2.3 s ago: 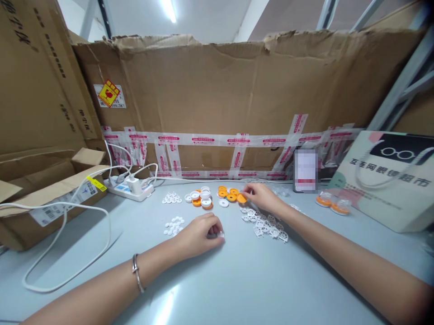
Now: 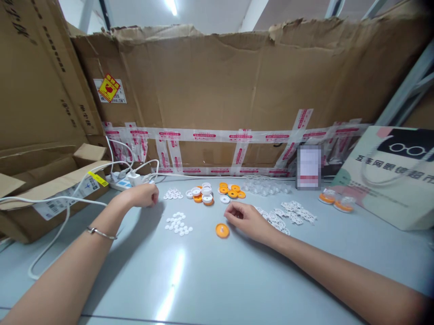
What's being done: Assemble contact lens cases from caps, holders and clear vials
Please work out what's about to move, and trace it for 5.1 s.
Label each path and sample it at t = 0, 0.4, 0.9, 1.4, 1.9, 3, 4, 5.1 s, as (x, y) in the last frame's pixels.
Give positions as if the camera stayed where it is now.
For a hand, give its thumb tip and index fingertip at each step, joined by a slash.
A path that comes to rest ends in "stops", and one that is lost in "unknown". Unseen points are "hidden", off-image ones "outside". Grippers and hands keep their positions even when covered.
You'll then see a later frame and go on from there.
tiny white center gear: hidden hidden (172, 184) (223, 221) hidden hidden hidden hidden
left hand: (152, 205)/(155, 206) (158, 208)/(160, 210) (171, 188)/(170, 191) (218, 222)/(220, 225) (220, 226)/(221, 229) (218, 232)/(217, 227) (216, 229)/(221, 227) (216, 228)/(222, 228)
right hand: (227, 215)/(227, 220) (226, 214)/(227, 219) (228, 211)/(229, 216) (225, 237)/(221, 222) (221, 234)/(220, 228) (223, 234)/(222, 221) (225, 228)/(220, 225) (225, 231)/(217, 228)

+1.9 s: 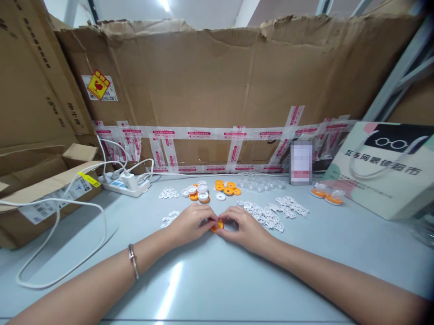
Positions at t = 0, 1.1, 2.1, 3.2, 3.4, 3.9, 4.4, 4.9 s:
left hand: (216, 223)/(217, 225) (214, 228)/(213, 224) (212, 225)/(217, 223) (212, 225)/(218, 225) (212, 225)/(217, 225) (210, 228)/(218, 227) (208, 229)/(218, 230) (208, 234)/(217, 234)

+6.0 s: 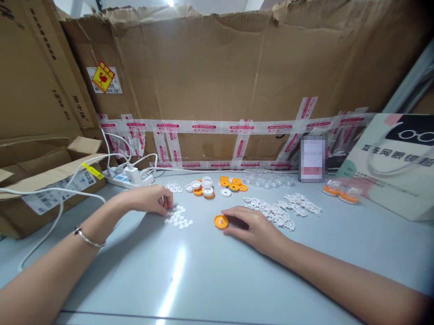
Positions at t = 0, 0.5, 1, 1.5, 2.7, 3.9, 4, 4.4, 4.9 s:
small white gear: hidden (173, 213) (184, 201) (218, 221) stops
small white gear: hidden hidden hidden hidden hidden (179, 204) (180, 203) (190, 190) (233, 203)
left hand: (169, 213)/(171, 211) (170, 212)/(172, 214) (178, 205)/(183, 208) (213, 219)/(216, 224) (175, 201)/(177, 204) (172, 205)/(175, 208) (171, 203)/(175, 206) (183, 193)/(185, 196) (230, 205)/(231, 204)
right hand: (225, 230)/(220, 217) (228, 230)/(219, 215) (226, 231)/(219, 214) (220, 231)/(217, 210) (224, 231)/(218, 216) (230, 219)/(226, 211) (231, 218)/(227, 211) (232, 216)/(228, 213) (238, 214)/(236, 210)

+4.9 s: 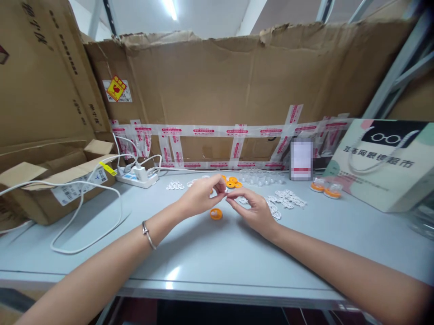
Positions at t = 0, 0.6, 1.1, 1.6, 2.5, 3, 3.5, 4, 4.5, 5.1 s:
orange round cap: (216, 214) (216, 214) (219, 224) (220, 242) (220, 236) stops
white round cover: (207, 188) (207, 188) (207, 188) (207, 188) (207, 188) (207, 188) (207, 188) (208, 188) (208, 189) (216, 198)
small white gear: (214, 213) hidden hidden (217, 242) (218, 236) stops
small white gear: (226, 193) (223, 204) (227, 217) (223, 240) (224, 238) stops
left hand: (223, 195)/(224, 194) (222, 212)/(224, 201) (219, 237)/(220, 223) (218, 256)/(220, 237) (220, 249)/(221, 233) (220, 247)/(221, 233) (220, 248)/(222, 232) (214, 208)/(214, 202) (205, 193)/(208, 194) (215, 203)/(213, 203)
right hand: (230, 202)/(228, 199) (228, 207)/(225, 207) (232, 219)/(229, 221) (231, 240)/(230, 243) (231, 237)/(226, 241) (233, 235)/(226, 240) (234, 234)/(228, 237) (236, 213)/(232, 215) (234, 213)/(233, 216) (230, 214)/(229, 207)

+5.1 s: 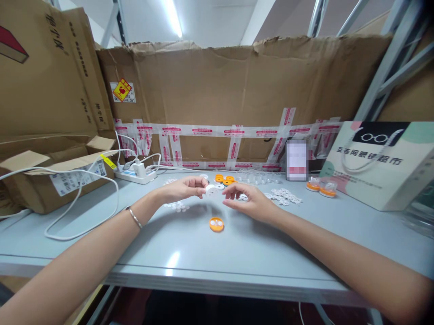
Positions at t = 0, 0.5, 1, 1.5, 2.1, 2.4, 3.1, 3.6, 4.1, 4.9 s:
white round cover: (211, 190) (215, 204) (213, 211) (215, 213) (215, 216) (216, 218) (215, 221) (215, 222) (214, 221) (215, 217)
left hand: (209, 191)/(208, 192) (212, 202)/(212, 202) (212, 211)/(210, 210) (213, 213)/(213, 214) (212, 216)/(214, 218) (211, 217)/(214, 222) (205, 217)/(211, 230) (203, 219)/(206, 229) (205, 217)/(211, 229) (212, 224)/(215, 226)
right hand: (224, 203)/(223, 197) (218, 213)/(216, 201) (215, 235)/(221, 217) (215, 231)/(220, 218) (215, 229)/(219, 218) (215, 228)/(219, 219) (216, 231)/(218, 220) (217, 230)/(221, 221) (216, 230)/(218, 221) (218, 224)/(215, 219)

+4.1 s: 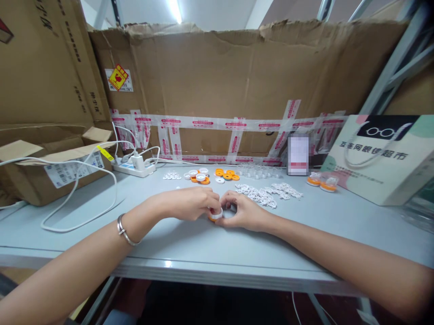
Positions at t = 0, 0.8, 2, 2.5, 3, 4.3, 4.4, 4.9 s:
orange round cap: (214, 219) (217, 216) (217, 212) (223, 196) (218, 197) (220, 210) (221, 210) (224, 203)
white disc with stem: hidden hidden hidden (221, 205) (215, 234) (215, 234) (215, 234) (220, 226)
white round cover: (216, 214) (218, 210) (218, 207) (221, 191) (218, 192) (203, 196) (202, 200) hidden
left hand: (206, 210)/(213, 222) (214, 217)/(217, 219) (218, 215)/(220, 215) (220, 200)/(222, 197) (217, 201)/(218, 196) (214, 208)/(215, 204) (216, 216)/(218, 214) (218, 232)/(207, 222)
right hand: (217, 223)/(219, 214) (220, 217)/(216, 212) (223, 208)/(219, 203) (225, 192)/(219, 193) (223, 196)/(218, 192) (220, 217)/(218, 209) (219, 217)/(219, 208) (224, 210)/(223, 202)

